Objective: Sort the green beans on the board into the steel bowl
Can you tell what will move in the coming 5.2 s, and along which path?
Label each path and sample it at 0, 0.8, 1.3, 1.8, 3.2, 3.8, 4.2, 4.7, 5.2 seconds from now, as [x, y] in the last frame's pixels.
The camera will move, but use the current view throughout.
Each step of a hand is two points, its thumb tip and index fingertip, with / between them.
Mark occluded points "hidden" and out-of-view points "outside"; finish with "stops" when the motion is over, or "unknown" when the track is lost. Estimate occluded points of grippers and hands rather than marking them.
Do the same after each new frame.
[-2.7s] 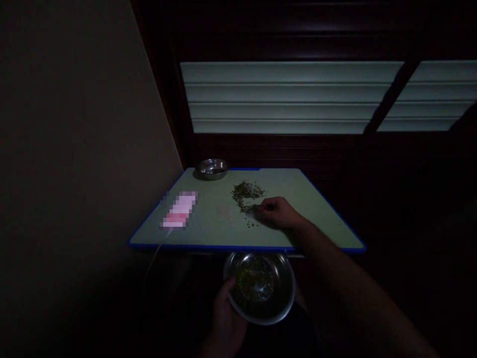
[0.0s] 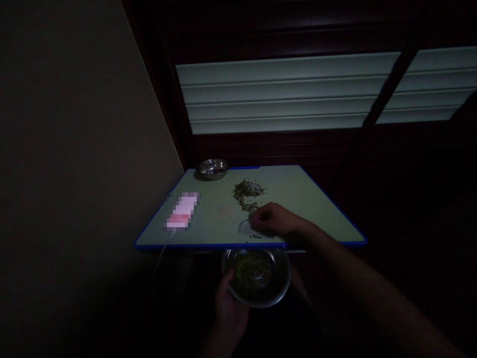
clear plastic spoon: [246, 226] [266, 196] [260, 200] [255, 209] [257, 212] [257, 213] [255, 214] [257, 214] [259, 210]
right hand: [254, 228]/[257, 229] [269, 196]/[272, 200] [268, 201]/[269, 205] [261, 208]/[266, 211] [263, 214]/[267, 214] [265, 213]/[270, 213] [264, 214]/[269, 214] [265, 214]/[269, 215] [266, 210]/[270, 212]

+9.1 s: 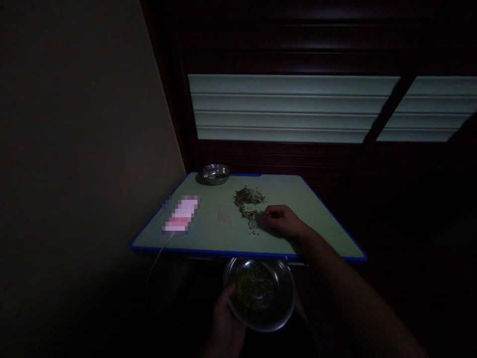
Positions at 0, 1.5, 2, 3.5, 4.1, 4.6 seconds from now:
clear plastic spoon: [254, 220] [258, 223] [254, 225] [249, 242] [261, 214] [258, 225]
right hand: [263, 220]/[265, 223] [263, 226]/[266, 226] [261, 225]/[265, 226] [259, 244]/[263, 245] [271, 217]/[273, 220] [265, 229]/[267, 233]

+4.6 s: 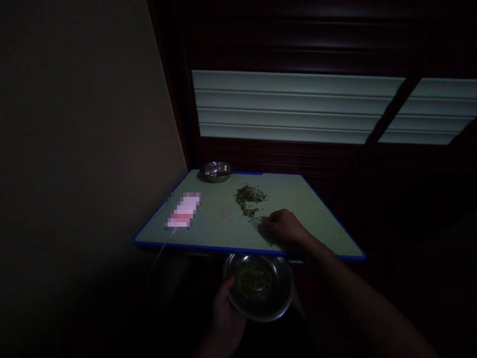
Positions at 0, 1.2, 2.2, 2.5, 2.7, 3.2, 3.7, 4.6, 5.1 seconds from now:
clear plastic spoon: [259, 223] [256, 207] [258, 207] [257, 209] [256, 211] [260, 211] [258, 213] stops
right hand: [266, 227]/[267, 230] [262, 206]/[266, 211] [267, 208]/[268, 212] [266, 212]/[269, 215] [265, 215]/[268, 217] [267, 213]/[270, 216] [266, 216]/[269, 218] stops

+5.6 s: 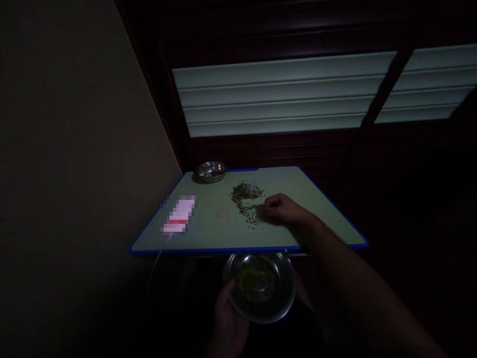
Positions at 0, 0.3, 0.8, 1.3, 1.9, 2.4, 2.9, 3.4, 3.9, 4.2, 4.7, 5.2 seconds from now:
right hand: [265, 213]/[268, 214] [266, 210]/[271, 212] [262, 213]/[266, 214] [262, 214]/[266, 216] [262, 217]/[266, 217] [261, 214]/[265, 215] [258, 213]/[262, 215] [258, 213]/[262, 216] [254, 214]/[259, 216] [254, 215]/[259, 217] [257, 215]/[260, 217] [259, 215]/[263, 216]

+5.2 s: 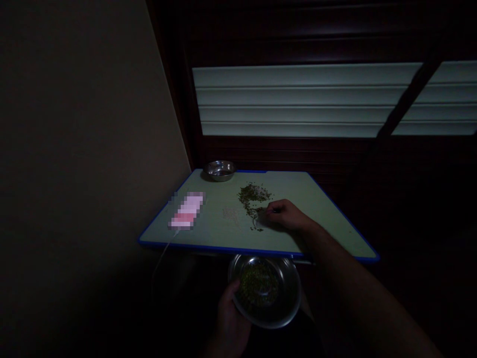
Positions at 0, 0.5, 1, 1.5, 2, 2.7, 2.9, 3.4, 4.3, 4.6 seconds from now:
clear plastic spoon: [259, 214] [256, 215] [251, 223] [255, 236] [254, 240] [263, 197] [263, 200] [259, 201] [256, 209] [242, 234]
right hand: [266, 218]/[270, 219] [262, 218]/[266, 220] [258, 223]/[259, 223] [264, 237]/[265, 238] [264, 242]/[268, 246] [271, 202]/[273, 206] [271, 201]/[271, 204] [266, 203]/[263, 203] [263, 209]/[262, 209] [251, 232]/[250, 232]

